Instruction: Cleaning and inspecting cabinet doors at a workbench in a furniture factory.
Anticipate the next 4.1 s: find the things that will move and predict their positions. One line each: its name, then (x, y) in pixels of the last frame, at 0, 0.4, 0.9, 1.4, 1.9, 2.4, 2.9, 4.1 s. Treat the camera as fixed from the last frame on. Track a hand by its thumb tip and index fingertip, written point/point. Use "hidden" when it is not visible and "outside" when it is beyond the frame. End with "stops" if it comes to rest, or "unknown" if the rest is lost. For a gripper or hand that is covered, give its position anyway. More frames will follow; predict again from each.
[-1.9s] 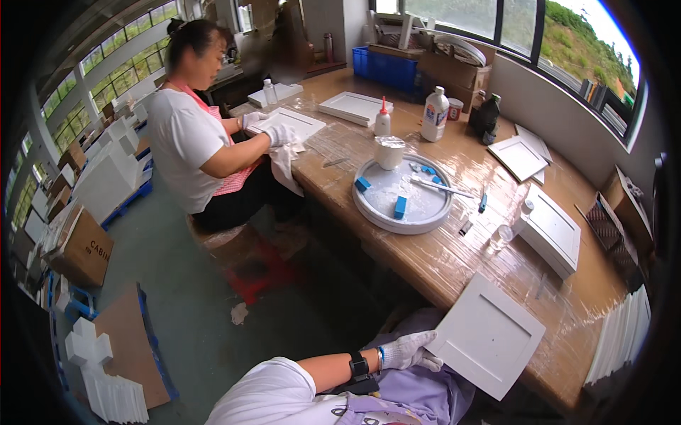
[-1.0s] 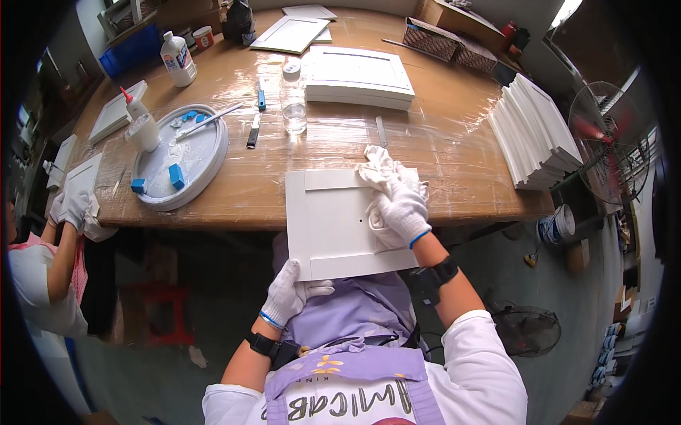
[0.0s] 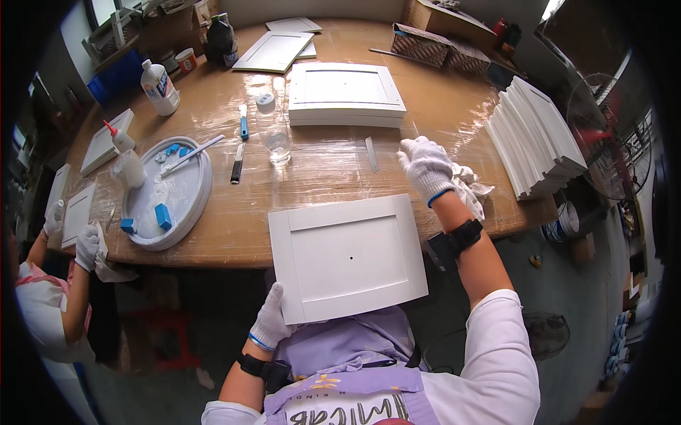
white cleaning cloth: (468, 189) (468, 189) (468, 189) (468, 189) (468, 189) (468, 189) (468, 189) (322, 242)
thin metal scraper blade: (371, 154) (372, 169) (373, 190) (370, 198) (300, 233) (273, 245) (405, 153) (400, 154)
left hand: (277, 284)/(310, 280) (289, 305)/(303, 294) (293, 302)/(308, 291) (295, 302)/(309, 291) (294, 303)/(311, 292) (302, 300)/(317, 294) (305, 299)/(317, 289) (281, 290)/(311, 277)
right hand: (401, 158)/(408, 146) (374, 150)/(379, 154) (380, 199)/(383, 194) (375, 212)/(377, 207) (321, 241)/(321, 232) (294, 256)/(291, 244) (402, 161)/(404, 158) (309, 296)/(295, 278)

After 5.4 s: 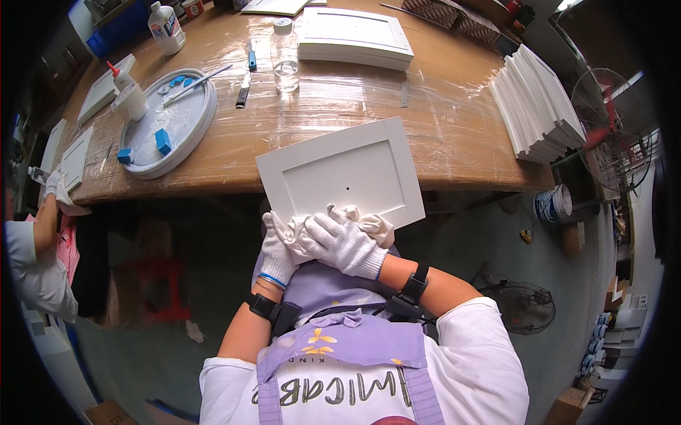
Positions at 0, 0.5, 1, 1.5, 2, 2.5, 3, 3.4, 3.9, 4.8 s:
white cabinet door with center hole: (344, 187) (346, 185) (368, 116) (427, 108) (370, 115) (369, 198) (371, 219) (362, 170) (358, 158) (356, 163)
white cleaning cloth: (346, 226) (448, 188) (489, 133) (275, 112) (449, 73) (438, 147) (443, 187) (462, 160) (338, 164) (475, 145)
left hand: (267, 216)/(297, 207) (284, 202)/(290, 194) (305, 151)/(304, 139) (312, 141)/(314, 115) (301, 114)/(295, 106) (302, 195)/(304, 176) (300, 213)/(280, 191) (289, 175)/(304, 174) (282, 163)/(300, 170) (279, 160)/(256, 143)
right hand: (322, 252)/(309, 235) (456, 174)/(456, 159) (500, 131)/(508, 113) (297, 131)/(299, 108) (460, 58)/(443, 57) (442, 152)/(434, 147) (448, 196)/(434, 191) (469, 162)/(464, 148) (307, 175)/(309, 140) (401, 101)/(406, 99)

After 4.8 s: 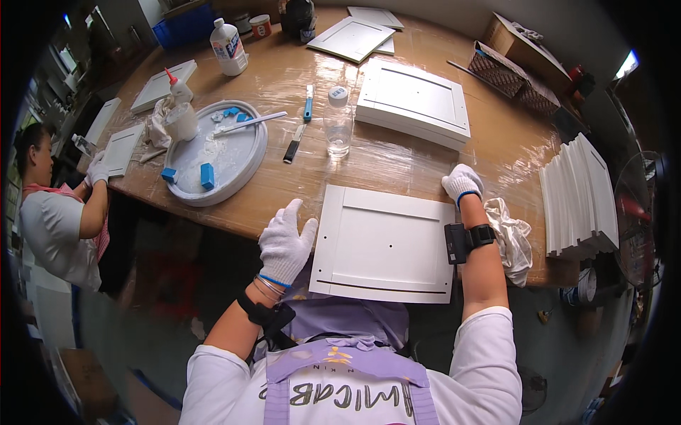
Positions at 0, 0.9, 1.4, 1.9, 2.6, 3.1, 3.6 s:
thin metal scraper blade: hidden (350, 191) (348, 190) (349, 199) (349, 207) stops
left hand: (316, 226)/(298, 202) (333, 212)/(328, 186) stops
right hand: (450, 180)/(455, 177) (373, 203)/(358, 188) (372, 205)/(355, 188) (376, 209)/(354, 194) (378, 215)/(354, 204) (375, 211)/(353, 197) (374, 217)/(351, 204)

